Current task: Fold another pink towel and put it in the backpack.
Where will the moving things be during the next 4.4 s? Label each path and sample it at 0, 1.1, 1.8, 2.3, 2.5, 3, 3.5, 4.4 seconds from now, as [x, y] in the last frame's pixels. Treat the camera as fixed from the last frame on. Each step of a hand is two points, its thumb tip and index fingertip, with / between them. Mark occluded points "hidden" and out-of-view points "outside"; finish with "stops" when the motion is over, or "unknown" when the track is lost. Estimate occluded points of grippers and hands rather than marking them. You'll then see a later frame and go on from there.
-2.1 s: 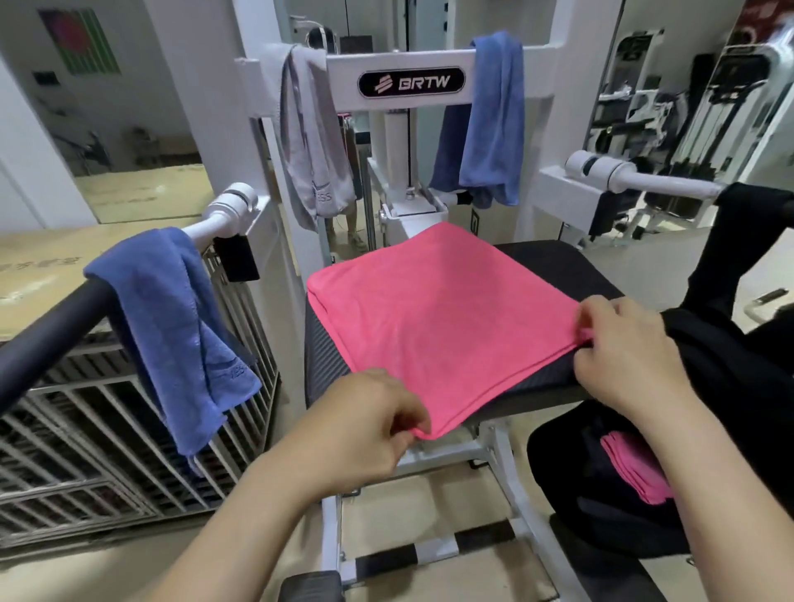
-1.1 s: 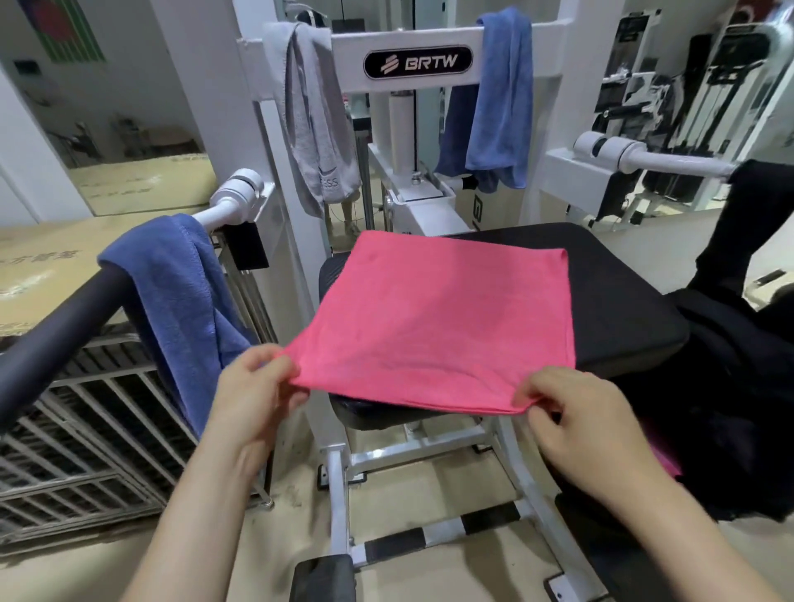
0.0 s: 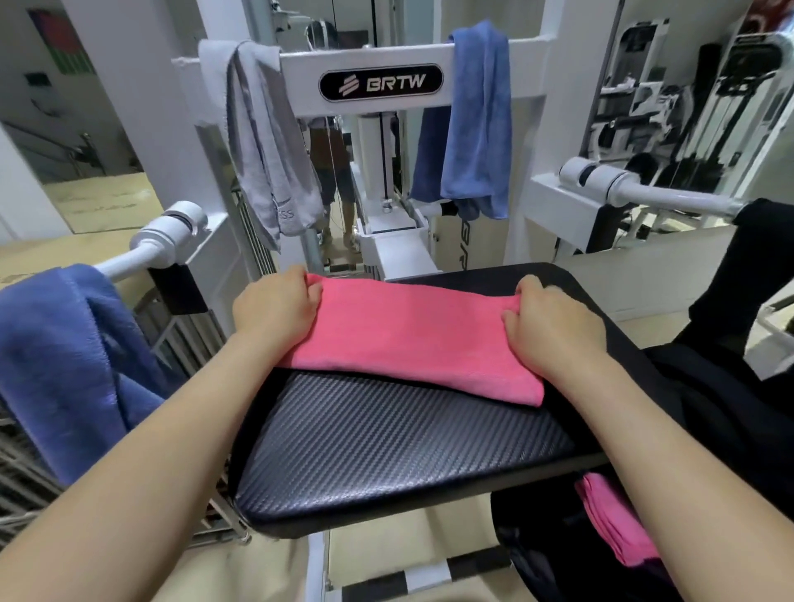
pink towel: [412, 335] [346, 368] [451, 343] [490, 336] [499, 340] [474, 333] [487, 321] [434, 545]
left hand: [316, 277]/[298, 282] [292, 374]/[274, 333] [441, 310]/[463, 276] [477, 285]/[485, 278] [490, 291]/[491, 280] [436, 297]/[392, 290] [447, 300]/[444, 292] [407, 492]/[437, 435]
right hand: [511, 304]/[526, 295] [423, 323]/[450, 286] [467, 316]/[469, 275] [496, 300]/[477, 286] [490, 278]/[469, 276] [456, 290]/[478, 242] [501, 273]/[486, 246] [523, 517]/[464, 467]

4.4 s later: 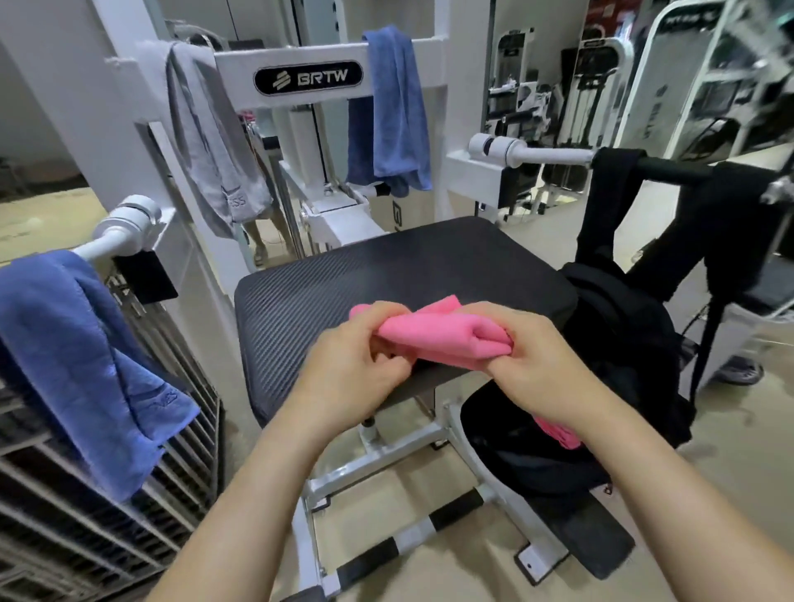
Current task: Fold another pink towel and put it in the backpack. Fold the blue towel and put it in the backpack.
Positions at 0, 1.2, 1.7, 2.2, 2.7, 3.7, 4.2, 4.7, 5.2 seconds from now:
pink towel: [437, 333] [584, 410] [567, 398] [571, 379] [585, 376] stops
blue towel: [392, 114] [392, 114] [392, 114] [392, 114] [392, 114] [390, 103] [409, 127] [454, 249] [420, 257]
black backpack: [602, 366] [602, 366] [600, 370] [606, 356] [610, 287] stops
left hand: [404, 364]/[418, 319] [544, 407]/[539, 391] [512, 413]/[511, 405] [549, 387]/[549, 395] [612, 277]/[648, 267] [422, 169]/[420, 148] [428, 210]/[439, 205] [445, 210]/[470, 208] [360, 163]/[343, 158]
right hand: [486, 355]/[441, 331] [603, 419]/[596, 403] [565, 414]/[564, 414] [560, 407]/[544, 397] [616, 254]/[602, 228] [417, 149]/[417, 113] [417, 136]/[415, 100] [485, 232]/[509, 254] [528, 248]/[521, 253]

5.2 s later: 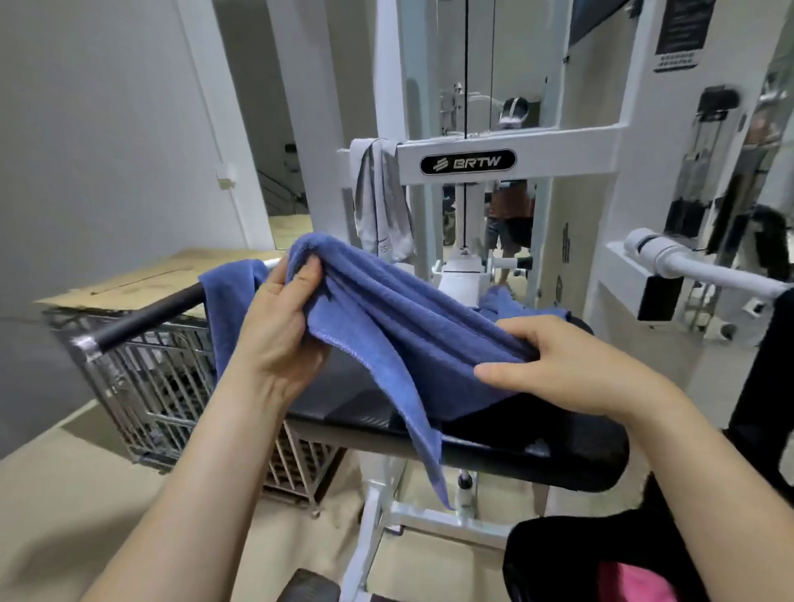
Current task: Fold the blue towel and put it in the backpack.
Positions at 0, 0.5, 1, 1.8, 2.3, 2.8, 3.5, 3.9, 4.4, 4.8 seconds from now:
blue towel: [403, 335] [396, 393] [393, 200] [406, 332] [429, 335] [442, 345] [424, 344] [389, 337] [385, 340] [381, 351]
left hand: [324, 258]/[342, 249] [318, 318]/[298, 324] [295, 194]/[294, 186] [286, 325]/[310, 321] [410, 352]/[413, 362] [408, 312]/[402, 314] [367, 319]/[373, 310] [380, 302]/[377, 273] [372, 297]/[377, 288] [364, 292]/[377, 277]
right hand: [468, 365]/[485, 369] [458, 294]/[455, 305] [486, 178]/[477, 179] [350, 363]/[344, 370] [463, 334]/[450, 320] [538, 341]/[521, 316] [518, 314]/[504, 293] [402, 321]/[389, 271] [386, 298]/[379, 293] [369, 292]/[378, 279]

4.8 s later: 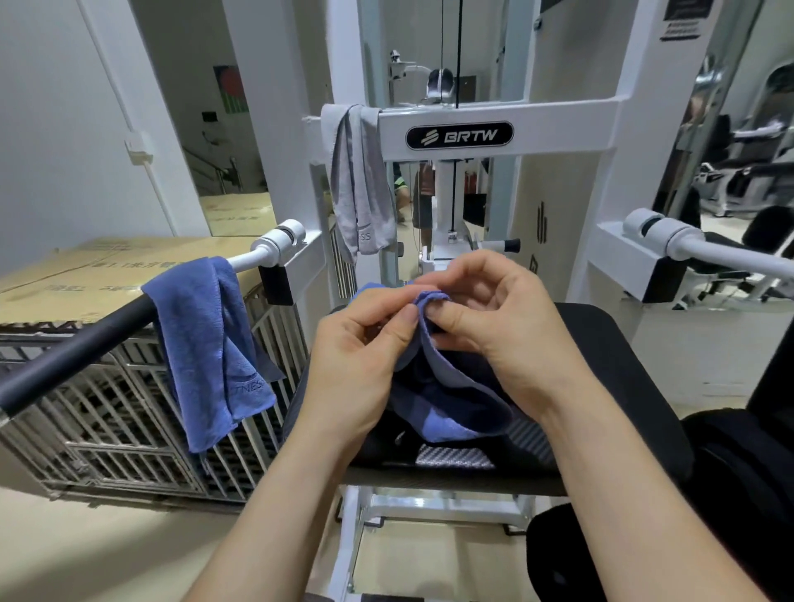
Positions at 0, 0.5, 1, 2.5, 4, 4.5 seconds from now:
blue towel: [434, 379] [415, 367] [476, 301] [427, 370] [414, 400] [450, 419]
left hand: [413, 307]/[435, 287] [371, 347]/[380, 340] [302, 289]/[307, 292] [304, 425]/[320, 411] [398, 483]/[389, 486] [488, 299]/[489, 303]
right hand: [424, 308]/[436, 290] [430, 248]/[422, 237] [551, 187]/[551, 181] [571, 431]/[561, 423] [529, 449]/[531, 462] [510, 308]/[504, 308]

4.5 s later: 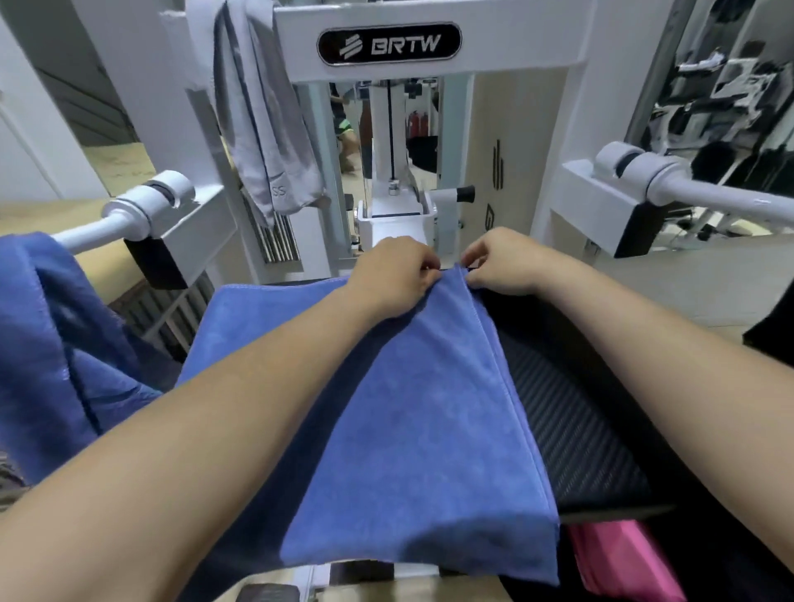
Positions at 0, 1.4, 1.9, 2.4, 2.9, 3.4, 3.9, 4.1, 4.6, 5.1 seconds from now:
blue towel: [397, 422] [363, 398] [334, 404] [315, 418] [333, 380] [335, 331] [337, 331] [311, 336] [314, 369] [238, 580]
left hand: [437, 268]/[439, 273] [257, 282]/[249, 249] [235, 573]/[242, 457] [116, 517]/[171, 476] [177, 358]/[174, 364] [221, 272]/[197, 318] [219, 275]/[215, 293] [226, 286]/[205, 312] [191, 447]/[211, 398] outside/[157, 589]
right hand: [464, 277]/[457, 276] [457, 251]/[452, 235] [420, 569]/[383, 454] [486, 535]/[428, 482] [479, 323]/[474, 333] [431, 256]/[436, 254] [434, 264]/[437, 237] [369, 277]/[373, 258] [235, 524]/[215, 401] outside

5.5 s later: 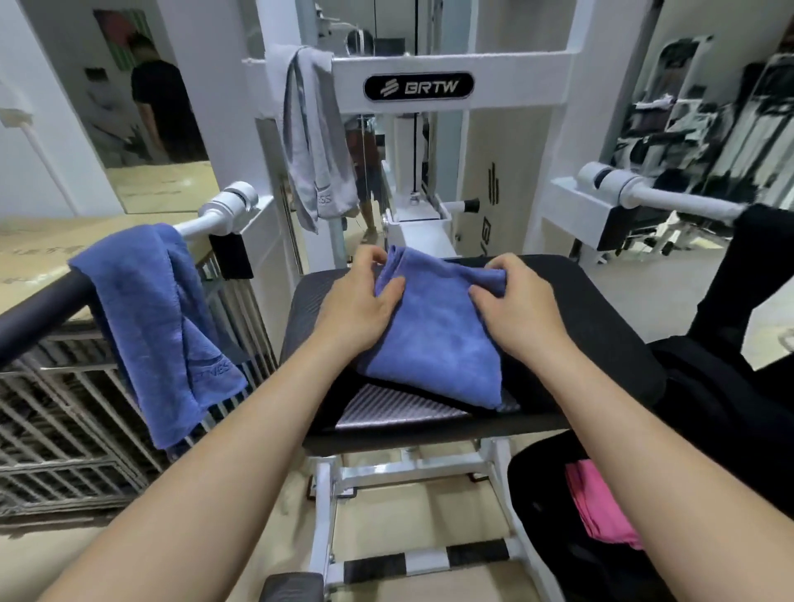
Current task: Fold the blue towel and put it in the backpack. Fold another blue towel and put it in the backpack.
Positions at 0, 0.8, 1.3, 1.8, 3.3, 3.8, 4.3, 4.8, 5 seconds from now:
blue towel: [437, 329] [447, 334] [459, 431] [612, 583] [621, 479] hidden hidden hidden hidden
blue towel: [159, 329] [159, 329] [159, 329] [159, 329] [159, 329] [159, 329] [158, 292] [187, 318] [255, 321]
black backpack: [695, 453] [695, 453] [695, 453] [695, 453] [707, 455] [750, 569] hidden hidden hidden
left hand: [404, 279]/[391, 259] [410, 373]/[429, 337] [383, 329]/[420, 338] [560, 540]/[592, 519] [538, 489]/[543, 491] [382, 459]/[420, 440] [160, 351]/[144, 304] [210, 325]/[231, 312] [232, 345]/[239, 262]
right hand: [475, 285]/[480, 278] [486, 417]/[448, 323] [512, 355]/[480, 372] [646, 566]/[620, 536] [613, 486]/[598, 477] [440, 404]/[422, 399] [141, 311]/[154, 265] [207, 253]/[218, 281] [279, 259]/[263, 265]

